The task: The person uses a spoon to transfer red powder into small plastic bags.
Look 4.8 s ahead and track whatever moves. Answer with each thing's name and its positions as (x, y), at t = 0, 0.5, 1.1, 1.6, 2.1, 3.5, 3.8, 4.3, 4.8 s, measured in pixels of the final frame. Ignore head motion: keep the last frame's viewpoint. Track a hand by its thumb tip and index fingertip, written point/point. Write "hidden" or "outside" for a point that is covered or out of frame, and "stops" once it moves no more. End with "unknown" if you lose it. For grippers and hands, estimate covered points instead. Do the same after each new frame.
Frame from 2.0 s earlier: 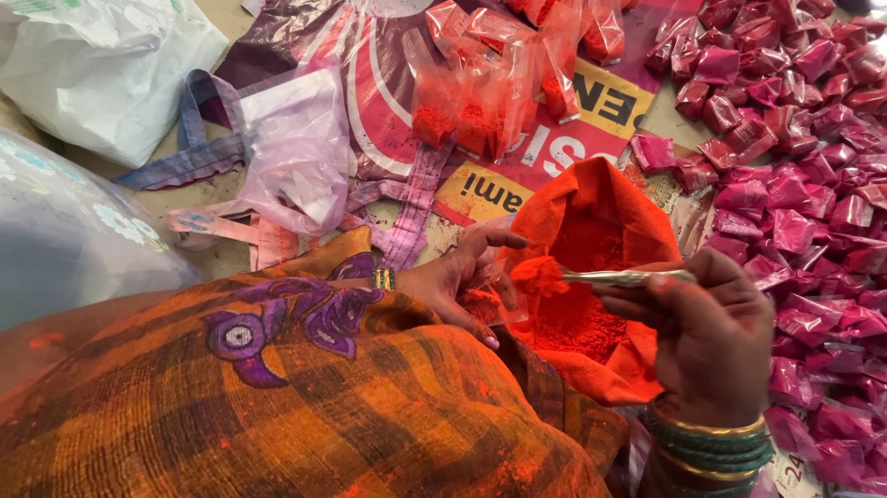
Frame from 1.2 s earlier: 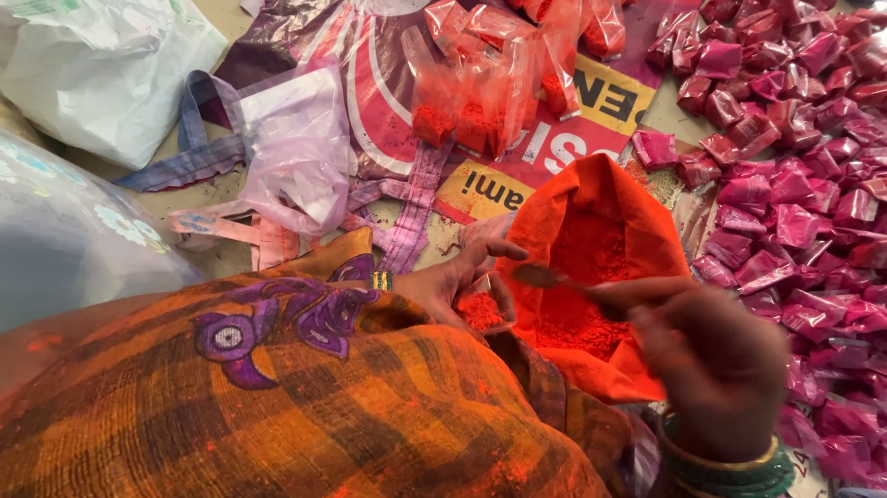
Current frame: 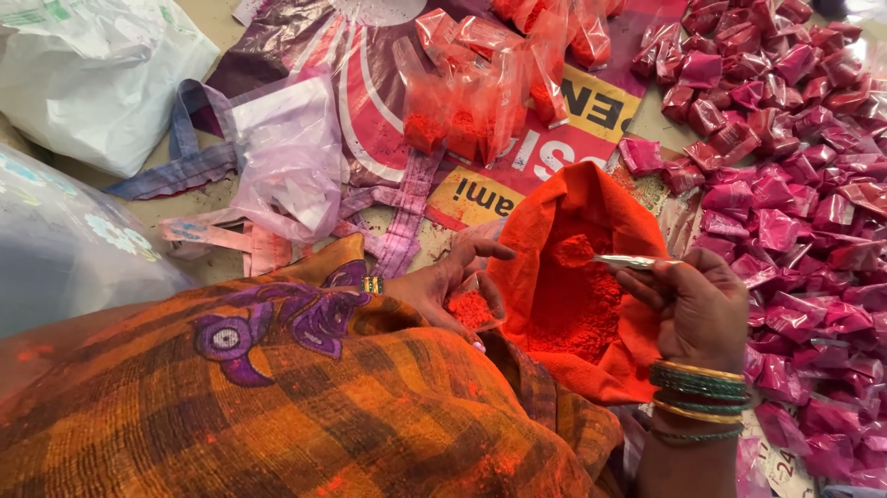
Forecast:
metal spoon: (613, 259) (593, 270) (519, 302) (593, 277) hidden (561, 259) hidden hidden hidden
small clear plastic bag: (473, 306) (480, 295) (478, 293) (476, 275) (483, 274) (532, 274) (529, 271) (510, 251) (503, 254)
left hand: (471, 345)/(509, 251) (482, 344)/(516, 238) (482, 344)/(522, 250) (483, 326)/(508, 219) (500, 330)/(515, 222) (492, 261)/(507, 260) (515, 291)/(513, 202) (517, 302)/(499, 198) (486, 298)/(492, 221)
right hand: (666, 262)/(680, 268) (680, 271)/(692, 276) (573, 375)/(580, 367) (622, 281)/(626, 285) (535, 312)/(541, 261) (574, 293)/(577, 281) (560, 284)/(562, 265) (543, 270)/(542, 267) (598, 267)/(602, 228)

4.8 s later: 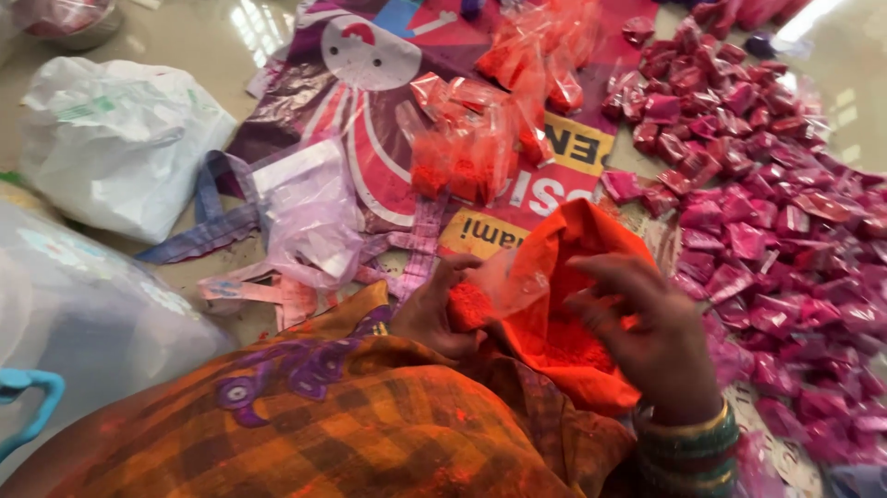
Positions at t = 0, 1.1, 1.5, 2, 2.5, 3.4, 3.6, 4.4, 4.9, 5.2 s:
metal spoon: hidden (594, 300) (597, 298) (539, 289) (617, 273) (587, 298) (581, 304) stops
small clear plastic bag: (492, 293) (482, 287) (490, 295) (492, 295) (452, 268) (475, 289) (475, 307) (372, 147) (385, 154) (385, 154)
left hand: (480, 336)/(477, 263) (478, 329)/(463, 247) (481, 344)/(481, 264) (487, 338)/(479, 253) (480, 320)/(460, 230) (483, 341)/(478, 273) (483, 361)/(493, 291) (374, 142)/(370, 142) (304, 250)/(289, 251) (311, 261)/(293, 237)
right hand: (575, 304)/(574, 267) (590, 292)/(595, 293) (640, 282)/(642, 281) (576, 296)/(572, 278) (678, 280)/(682, 276) (517, 324)/(540, 256) (493, 340)/(507, 332) (524, 314)/(517, 297) (531, 301)/(525, 285) (528, 299)/(524, 283)

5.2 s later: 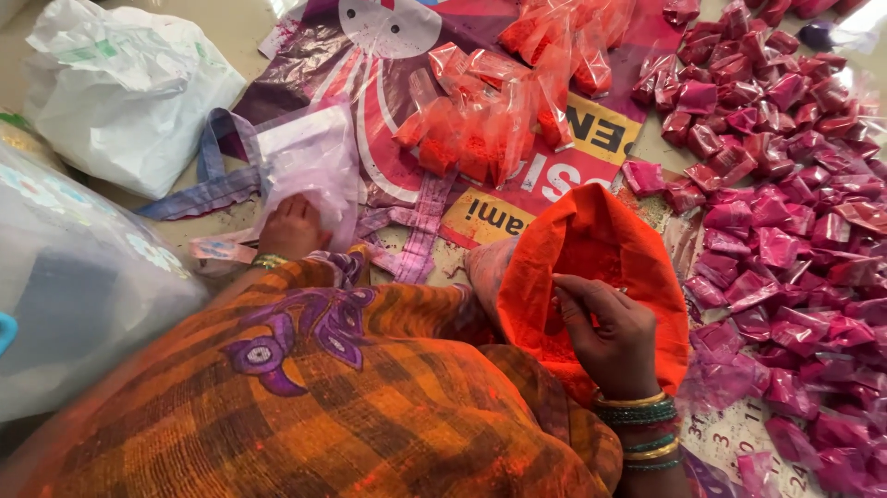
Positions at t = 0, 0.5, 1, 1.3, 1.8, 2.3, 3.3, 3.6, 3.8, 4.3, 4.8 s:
small clear plastic bag: hidden hidden (379, 235) (494, 301) (503, 325) (494, 327) (502, 311) (508, 314) (511, 332) (501, 344) (520, 314)
left hand: (327, 236)/(311, 209) (335, 232)/(323, 228) (376, 239)/(365, 233) (479, 321)/(478, 311) (496, 311)/(496, 329) (485, 320)/(472, 310) (514, 349)/(538, 287) (503, 343)/(534, 291) (494, 350)/(536, 300) (495, 366)/(533, 307) (494, 347)/(522, 304)
right hand: (563, 296)/(561, 280) (565, 300)/(562, 281) (567, 307)/(565, 288) (533, 338)/(526, 310) (526, 340)/(516, 317) (498, 391)/(504, 372) (505, 367)/(492, 333) (547, 359)/(526, 312) (536, 360)/(521, 327) (514, 372)/(519, 350) (559, 349)/(561, 337)

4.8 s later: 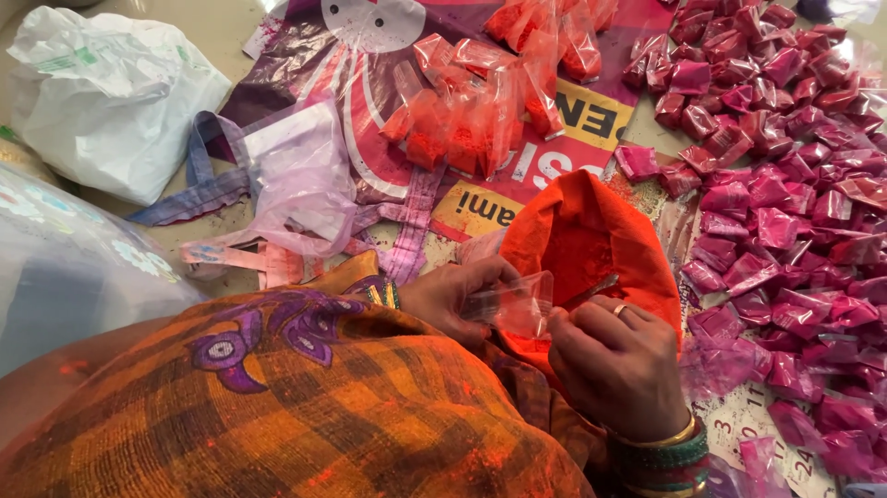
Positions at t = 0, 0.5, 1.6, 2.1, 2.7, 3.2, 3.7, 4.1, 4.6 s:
metal spoon: (603, 285) (594, 293) (591, 283) (598, 268) (625, 265) (576, 285) (605, 285) (589, 269) (607, 265)
small clear plastic bag: (513, 302) (506, 299) (504, 297) (506, 297) (520, 275) (526, 274) (484, 275) (480, 276) (503, 280)
left hand: (489, 337)/(516, 292) (478, 329)/(505, 278) (480, 333)/(506, 282) (479, 334)/(507, 288) (496, 304)/(505, 260) (500, 304)/(516, 253) (479, 307)/(476, 251) (475, 309)/(477, 255) (494, 311)/(498, 259)
right hand: (553, 334)/(553, 321) (607, 282)/(613, 270) (617, 277)/(626, 290) (621, 268)/(628, 281) (699, 271)/(706, 283) (641, 287)/(649, 301) (659, 285)/(665, 298) (609, 264)/(619, 277) (653, 270)/(667, 277)

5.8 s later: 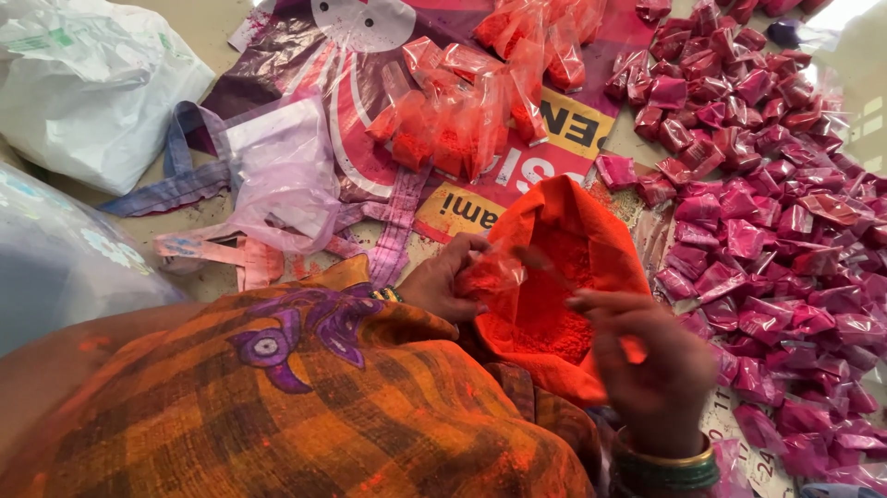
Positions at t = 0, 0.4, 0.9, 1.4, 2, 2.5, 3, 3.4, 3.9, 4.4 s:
metal spoon: (557, 278) (563, 275) (582, 264) (586, 271) (512, 311) (578, 279) stops
small clear plastic bag: (489, 274) (471, 270) (481, 274) (495, 274) (494, 274) (491, 273) (512, 294) (518, 307) (517, 299) (503, 282)
left hand: (482, 308)/(485, 250) (468, 305)/(468, 247) (476, 312)/(475, 252) (485, 313)/(491, 253) (490, 309)/(495, 245) (491, 316)/(494, 246) (487, 338)/(508, 288) (472, 310)/(484, 307) (468, 294)/(471, 279) (487, 320)/(500, 251)
right hand: (584, 322)/(589, 332) (575, 267)/(586, 279) (630, 267)/(639, 277) (668, 275)/(674, 289) (532, 353)/(553, 356) (592, 293)/(612, 275) (540, 318)/(538, 301) (554, 342)/(535, 320) (550, 344)/(526, 322) (548, 309)/(537, 289)

